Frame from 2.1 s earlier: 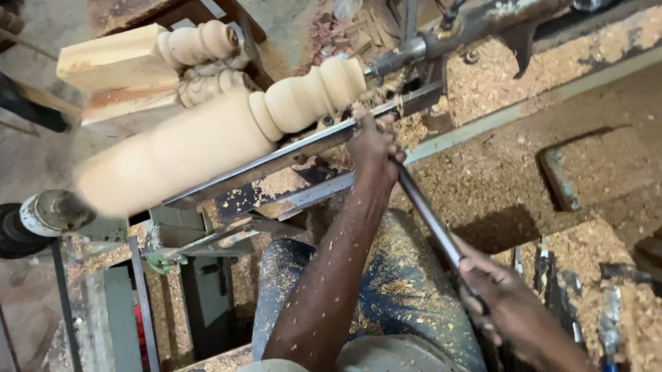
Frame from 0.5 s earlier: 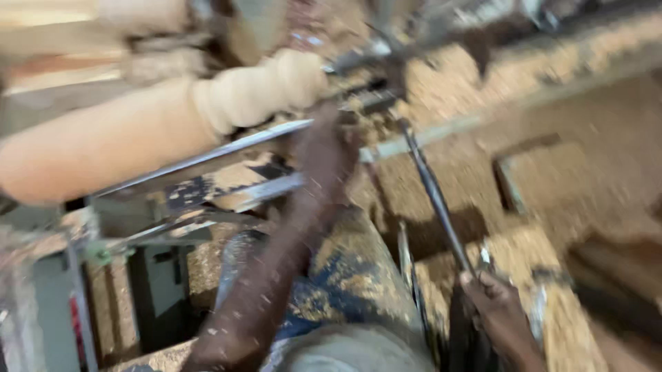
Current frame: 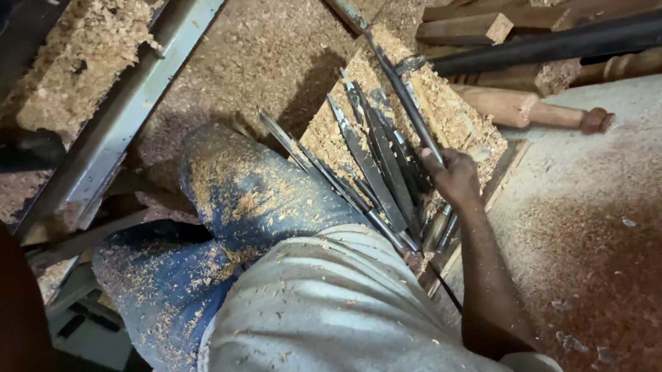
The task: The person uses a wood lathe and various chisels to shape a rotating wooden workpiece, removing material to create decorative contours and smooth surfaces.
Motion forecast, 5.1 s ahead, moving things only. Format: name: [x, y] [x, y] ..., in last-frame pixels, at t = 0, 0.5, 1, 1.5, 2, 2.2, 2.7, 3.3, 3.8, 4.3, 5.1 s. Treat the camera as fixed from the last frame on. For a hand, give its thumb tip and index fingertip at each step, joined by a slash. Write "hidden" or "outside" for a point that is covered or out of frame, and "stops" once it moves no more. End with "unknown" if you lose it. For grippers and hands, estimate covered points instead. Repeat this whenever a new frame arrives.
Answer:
long round metal gouge: [411, 111] [398, 109] [387, 93] stops
wide flat chisel with dark handle: hidden hidden hidden hidden [76, 200] [33, 186] [39, 150] [42, 134] [36, 130] [35, 127] [40, 140]
right hand: [424, 155]/[430, 159] [410, 154]/[414, 155] [385, 114]/[411, 106] [384, 136]/[394, 123] [97, 230]/[54, 170] [39, 204]/[29, 151] outside [13, 148]/outside outside outside outside

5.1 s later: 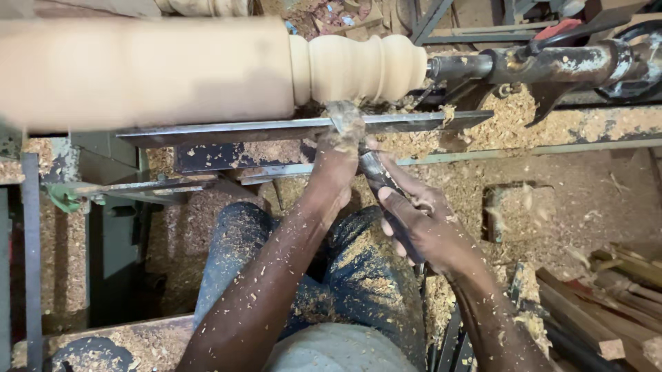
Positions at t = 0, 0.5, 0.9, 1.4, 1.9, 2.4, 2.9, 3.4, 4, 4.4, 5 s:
wide flat chisel with dark handle: [379, 178] [365, 189] [338, 188] [313, 186] [313, 180] [326, 187] [306, 182] [304, 183] [307, 183] [314, 185] [332, 184]
left hand: [356, 127]/[366, 135] [360, 137]/[372, 138] [347, 134]/[358, 140] [340, 128]/[347, 135] [340, 127]/[346, 137] [340, 139]/[348, 145] [335, 129]/[333, 147] [337, 125]/[335, 132] [334, 133]/[340, 146] [335, 131]/[342, 143] [337, 135]/[348, 137]
right hand: [381, 196]/[382, 156] [377, 189]/[357, 202] [346, 185]/[325, 211] [323, 184]/[291, 210] [321, 183]/[290, 211] [335, 186]/[310, 216] [317, 175]/[288, 198] [316, 172]/[283, 201] [316, 169]/[287, 201] [324, 169]/[298, 197] [341, 165]/[320, 191]

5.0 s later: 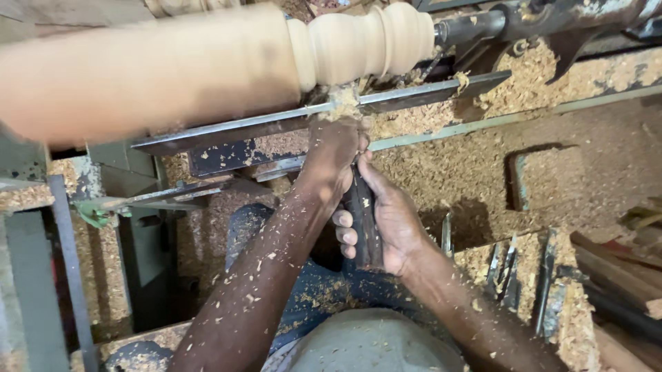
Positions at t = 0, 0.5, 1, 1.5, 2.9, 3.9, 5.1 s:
wide flat chisel with dark handle: [357, 176] [400, 162] [411, 153] [410, 150] [347, 176] [360, 182] [373, 121]
left hand: [356, 124]/[368, 124] [379, 108]/[392, 112] [385, 100]/[394, 113] [382, 94]/[393, 113] [335, 113]/[347, 118] [332, 122]/[344, 131] [317, 111]/[324, 116]
right hand: [367, 155]/[348, 185] [416, 150]/[390, 175] [425, 141]/[410, 169] [427, 140]/[412, 176] [356, 182]/[344, 195] [363, 203]/[368, 164] [382, 132]/[367, 105]

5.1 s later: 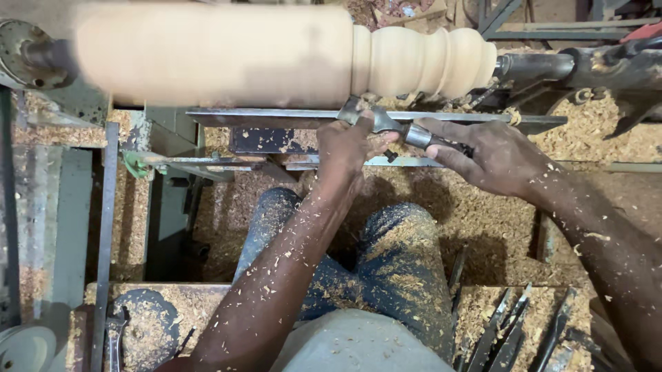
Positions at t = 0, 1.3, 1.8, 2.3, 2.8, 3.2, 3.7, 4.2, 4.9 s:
wide flat chisel with dark handle: [424, 138] [412, 168] [460, 173] [493, 156] [502, 145] [486, 165] [466, 172] [469, 171] [480, 168]
left hand: [369, 117]/[375, 123] [371, 125]/[368, 132] [437, 120]/[434, 136] [445, 118]/[446, 131] [453, 116]/[449, 129] [449, 116]/[445, 130] [445, 114]/[444, 130] [444, 115]/[443, 129] [449, 116]/[449, 132]
right hand: [432, 153]/[422, 121] [418, 192]/[425, 156] [459, 189]/[473, 153] [501, 175]/[496, 142] [510, 158]/[495, 125] [494, 178]/[492, 142] [468, 193]/[483, 160] [473, 192]/[483, 159] [482, 189]/[485, 160]

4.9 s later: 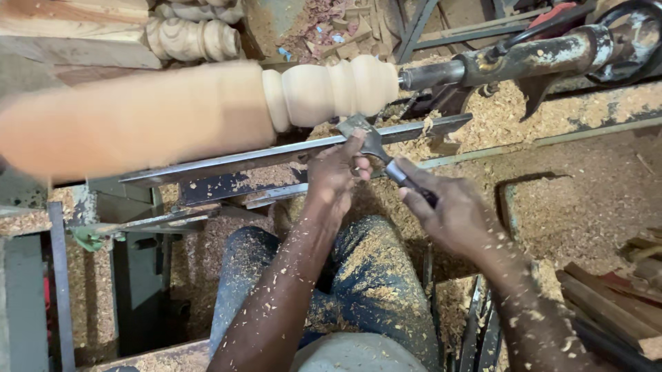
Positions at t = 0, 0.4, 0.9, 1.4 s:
wide flat chisel with dark handle: [399, 174] [377, 197] [347, 198] [338, 201]
left hand: [359, 133]/[366, 147] [360, 136]/[364, 160] [365, 145]/[369, 171] [368, 147]/[358, 167]
right hand: [403, 193]/[402, 166] [384, 208]/[371, 193] [346, 198]/[330, 212] [345, 196]/[320, 214]

